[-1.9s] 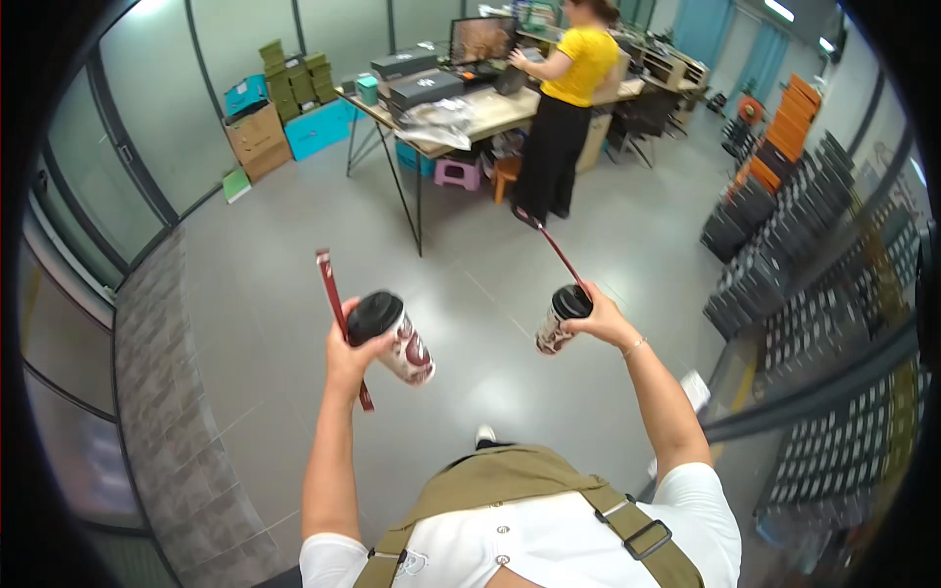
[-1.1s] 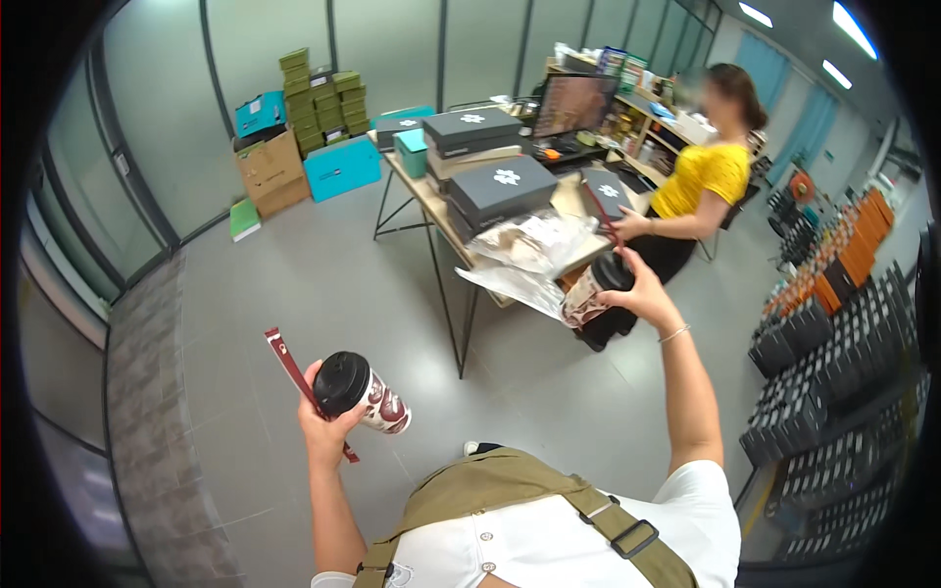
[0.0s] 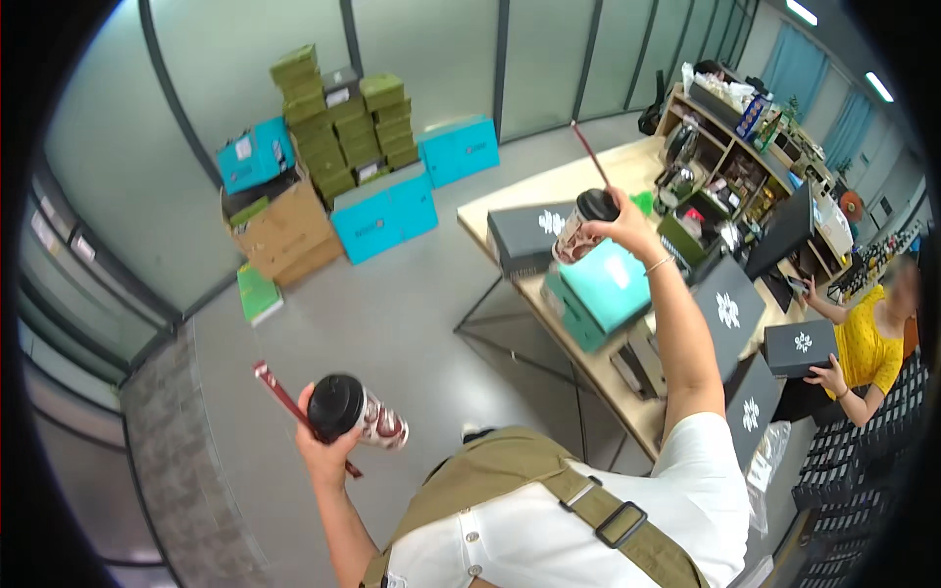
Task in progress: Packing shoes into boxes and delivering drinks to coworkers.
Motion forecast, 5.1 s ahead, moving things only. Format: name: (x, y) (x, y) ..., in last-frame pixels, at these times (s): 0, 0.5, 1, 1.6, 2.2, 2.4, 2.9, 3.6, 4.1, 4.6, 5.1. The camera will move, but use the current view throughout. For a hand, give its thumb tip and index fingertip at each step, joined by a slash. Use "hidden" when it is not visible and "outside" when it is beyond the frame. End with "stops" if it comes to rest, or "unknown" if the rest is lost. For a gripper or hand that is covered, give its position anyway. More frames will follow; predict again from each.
patterned drink cup with black lid: (360, 415) (339, 209) (443, 106) (521, 77) (596, 65) (604, 65) (652, 82) (706, 130) stops
patterned drink cup with black lid: (585, 226) (533, 156) (558, 166) (593, 134) (613, 109) (619, 105) (636, 106) (659, 115) stops
straw in red wrapper: (306, 419) (307, 204) (429, 100) (512, 75) (589, 65) (596, 64) (658, 84) (710, 130) (709, 128) (707, 133) (708, 123)
straw in red wrapper: (597, 168) (547, 119) (579, 143) (616, 123) (622, 105) (627, 100) (647, 108) (670, 123) stops
left hand: (359, 432)/(312, 388) (337, 217)/(325, 192) (439, 110)/(445, 96) (519, 79)/(524, 73) (595, 67)/(599, 63) (603, 67)/(607, 63) (651, 83)/(659, 84) (702, 130)/(711, 130) (706, 125)/(712, 130) (706, 134)/(715, 137) (696, 116)/(705, 117)
right hand: (584, 230)/(600, 195) (530, 156)/(553, 139) (553, 165)/(581, 159) (588, 132)/(612, 133) (607, 109)/(624, 110) (614, 104)/(630, 106) (629, 102)/(646, 111) (652, 111)/(667, 121) stops

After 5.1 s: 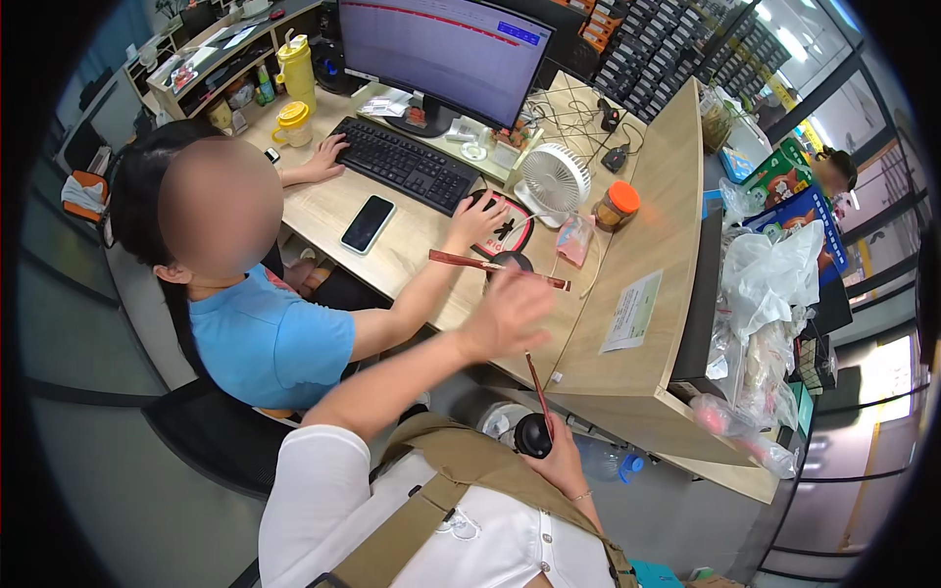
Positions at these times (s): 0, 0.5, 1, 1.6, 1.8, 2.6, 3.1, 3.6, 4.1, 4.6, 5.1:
patterned drink cup with black lid: (531, 437) (502, 442) (371, 547) (228, 577) (188, 537) (96, 398) (82, 271) (114, 157) (171, 95) stops
straw in red wrapper: (540, 395) (495, 392) (337, 527) (206, 547) (158, 482) (110, 356) (148, 274) (159, 182) (210, 114) (200, 124) hidden
left hand: (544, 339)/(546, 304) (459, 449)/(455, 407) (395, 545)/(358, 517) (255, 576)/(231, 562) (219, 546)/(204, 526) (114, 411)/(104, 391) (96, 289)/(92, 268) (125, 166)/(122, 157) (177, 107)/(178, 96) (175, 124)/(176, 120) (154, 277)/(167, 277)
right hand: (522, 456)/(551, 413) (506, 461)/(512, 409) (397, 554)/(344, 531) (220, 554)/(215, 545) (181, 515)/(174, 504) (103, 367)/(99, 357) (128, 273)/(135, 265) (142, 182)/(149, 175) (186, 127)/(194, 116) (150, 226)/(159, 228) (128, 337)/(133, 343)

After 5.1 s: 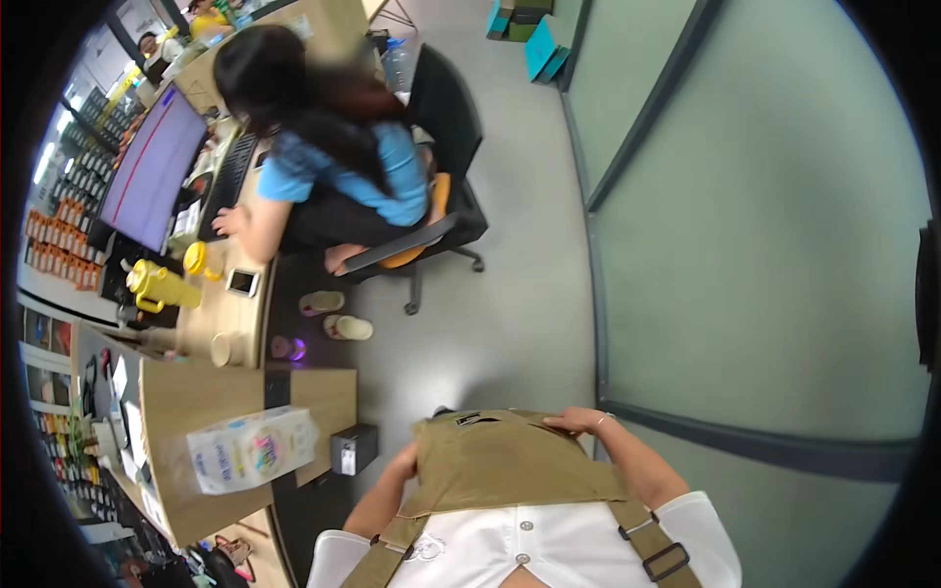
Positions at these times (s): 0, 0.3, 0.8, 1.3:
left hand: (433, 423)/(431, 423) (524, 326)/(505, 309) (608, 99)/(603, 93) (479, 125)/(478, 143)
right hand: (543, 424)/(551, 428) (555, 361)/(554, 358) (623, 249)/(621, 260) (541, 69)/(541, 74)

